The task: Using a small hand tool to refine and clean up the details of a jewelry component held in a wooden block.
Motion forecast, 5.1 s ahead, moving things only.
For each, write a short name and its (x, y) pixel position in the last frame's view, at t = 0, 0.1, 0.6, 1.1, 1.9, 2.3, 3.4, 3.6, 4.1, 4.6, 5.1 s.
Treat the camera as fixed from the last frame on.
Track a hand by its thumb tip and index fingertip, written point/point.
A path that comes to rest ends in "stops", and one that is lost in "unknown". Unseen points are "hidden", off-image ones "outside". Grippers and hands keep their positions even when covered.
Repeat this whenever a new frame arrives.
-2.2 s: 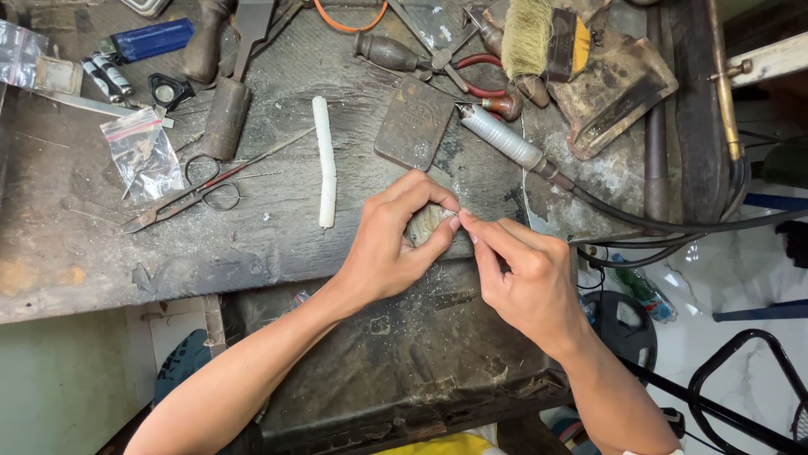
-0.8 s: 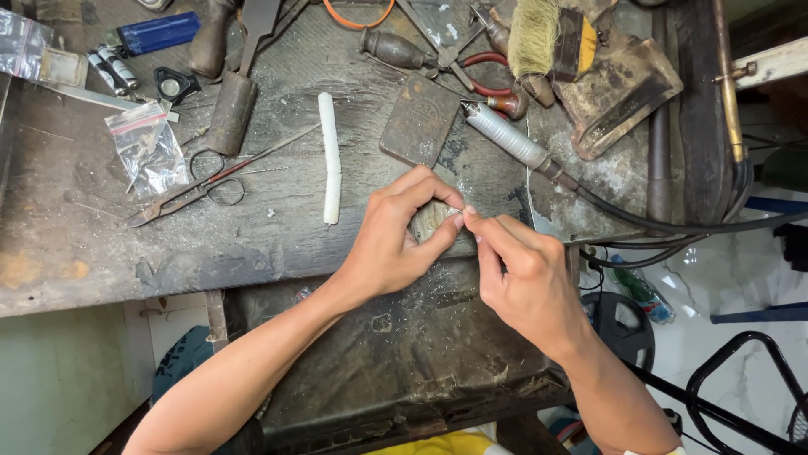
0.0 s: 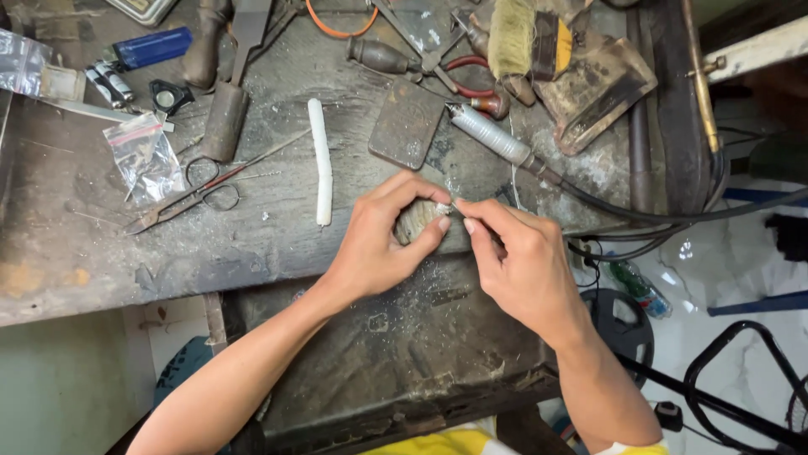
thin pointed metal tool: (460, 212) (469, 219) (470, 210) (461, 167) (470, 161) (475, 200) (472, 198) (471, 196) (473, 204) (461, 213) (453, 210)
left hand: (446, 219)/(448, 203) (440, 212)/(447, 200) (436, 205)/(444, 195) (434, 204)/(444, 191) (436, 206)/(446, 198) (436, 205)/(447, 196) (437, 206)/(448, 197) (437, 206)/(448, 197) (441, 209)/(452, 200) (445, 218)/(450, 202) (450, 213)/(448, 204)
right hand: (476, 216)/(454, 215) (471, 217)/(450, 209) (470, 210)/(454, 192) (467, 169)/(443, 156) (477, 169)/(459, 159) (487, 207)/(469, 197) (484, 203)/(467, 198) (486, 198)/(465, 194) (488, 210)/(470, 202) (471, 208)/(451, 207) (476, 210)/(457, 213)

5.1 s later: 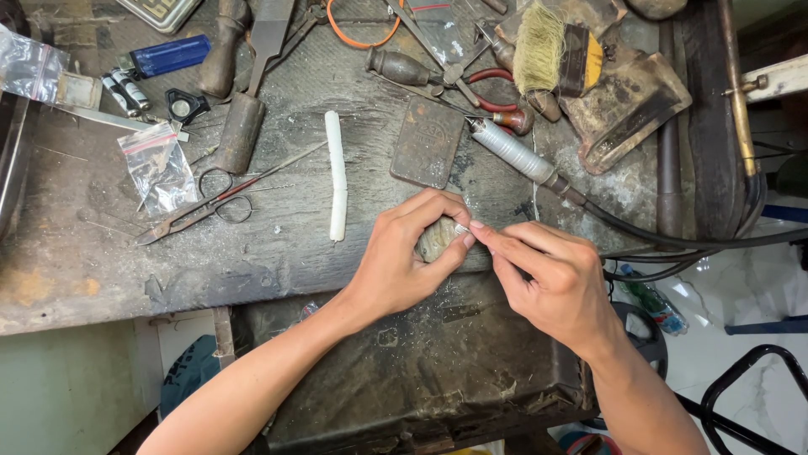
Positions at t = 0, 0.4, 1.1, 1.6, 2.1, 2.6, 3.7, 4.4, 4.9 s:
thin pointed metal tool: (472, 233) (471, 232) hidden hidden (471, 234) hidden (447, 163) (489, 206) (485, 207)
right hand: (496, 234)/(476, 237) (497, 235)/(477, 238) (496, 238)/(475, 246) (499, 253)/(470, 235) (496, 246)/(471, 248) (491, 244)/(471, 249) (468, 174)/(445, 162) (501, 215)/(486, 205) (496, 211)/(483, 209)

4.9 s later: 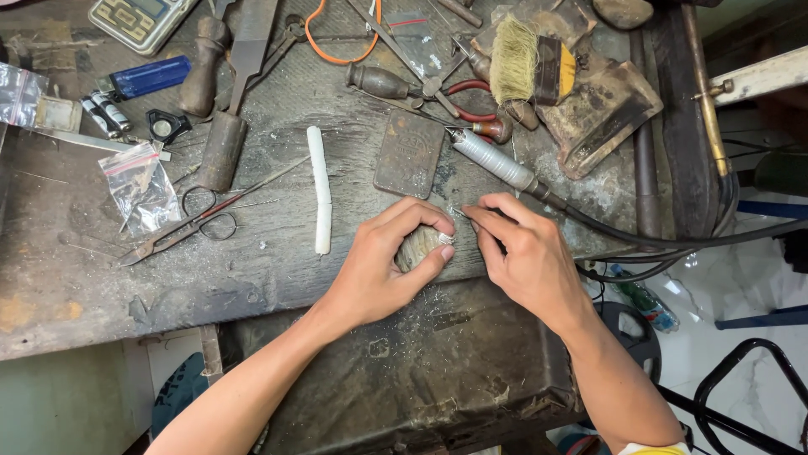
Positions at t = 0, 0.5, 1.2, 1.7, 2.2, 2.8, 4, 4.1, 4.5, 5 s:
thin pointed metal tool: (467, 215) (465, 213) (454, 240) (455, 242) hidden hidden (437, 179) (431, 176) (446, 184) (469, 209)
right hand: (478, 219)/(465, 217) (481, 217)/(464, 214) (481, 252)/(456, 243) (478, 250)/(453, 244) (481, 249)/(454, 244) (481, 253)/(452, 246) (457, 188)/(436, 181) (450, 186)/(433, 179) (471, 198)/(447, 191) (481, 216)/(466, 211)

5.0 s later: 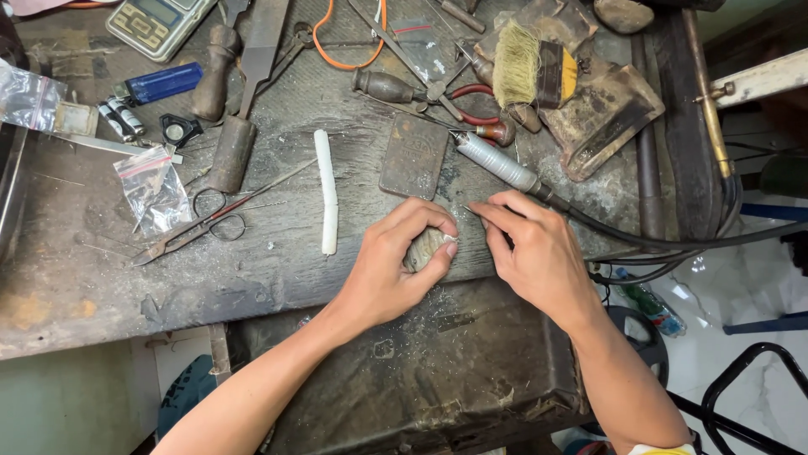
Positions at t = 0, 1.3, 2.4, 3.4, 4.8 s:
thin pointed metal tool: (473, 211) (476, 213) (457, 242) hidden hidden
right hand: (486, 217)/(471, 212) (492, 219)/(476, 214) (489, 255)/(465, 245) (484, 250)/(459, 245) (484, 259)/(457, 249)

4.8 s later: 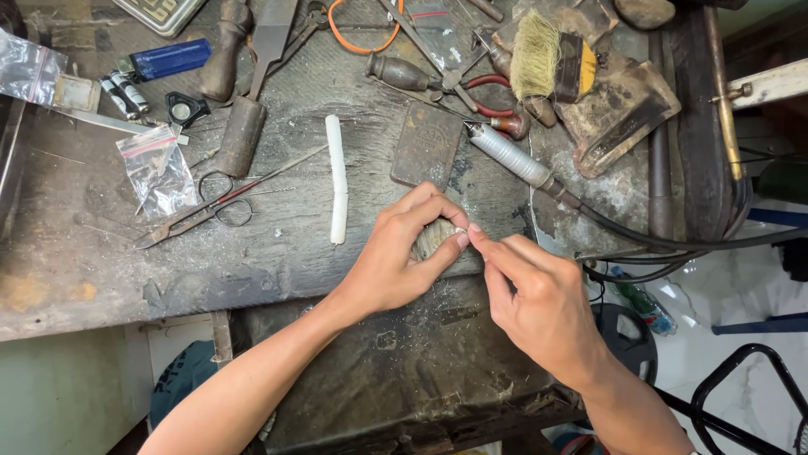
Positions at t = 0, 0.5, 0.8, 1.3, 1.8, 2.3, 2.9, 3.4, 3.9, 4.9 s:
small silver ring: (460, 231) (460, 231) (459, 231) (459, 231) (461, 233) (464, 234) (449, 212) (440, 212) (446, 218) (451, 227)
graver with round reddish wooden handle: (510, 125) (510, 125) (510, 125) (510, 125) (510, 125) (510, 125) (510, 125) (498, 124) (499, 163) (501, 262)
left hand: (462, 237)/(465, 228) (462, 237)/(466, 228) (462, 238)/(465, 230) (461, 240)/(465, 228) (463, 239)/(467, 230) (468, 241)/(465, 228) (450, 221)/(455, 200) (437, 221)/(445, 188) (438, 222)/(444, 221) (444, 226)/(455, 222)
right hand: (496, 254)/(469, 243) (493, 255)/(466, 243) (491, 259)/(465, 236) (490, 259)/(463, 240) (490, 262)/(465, 234) (536, 214)/(519, 203) (529, 206)/(526, 194) (511, 127)/(501, 105) (523, 128)/(512, 100) (474, 238)/(456, 245)

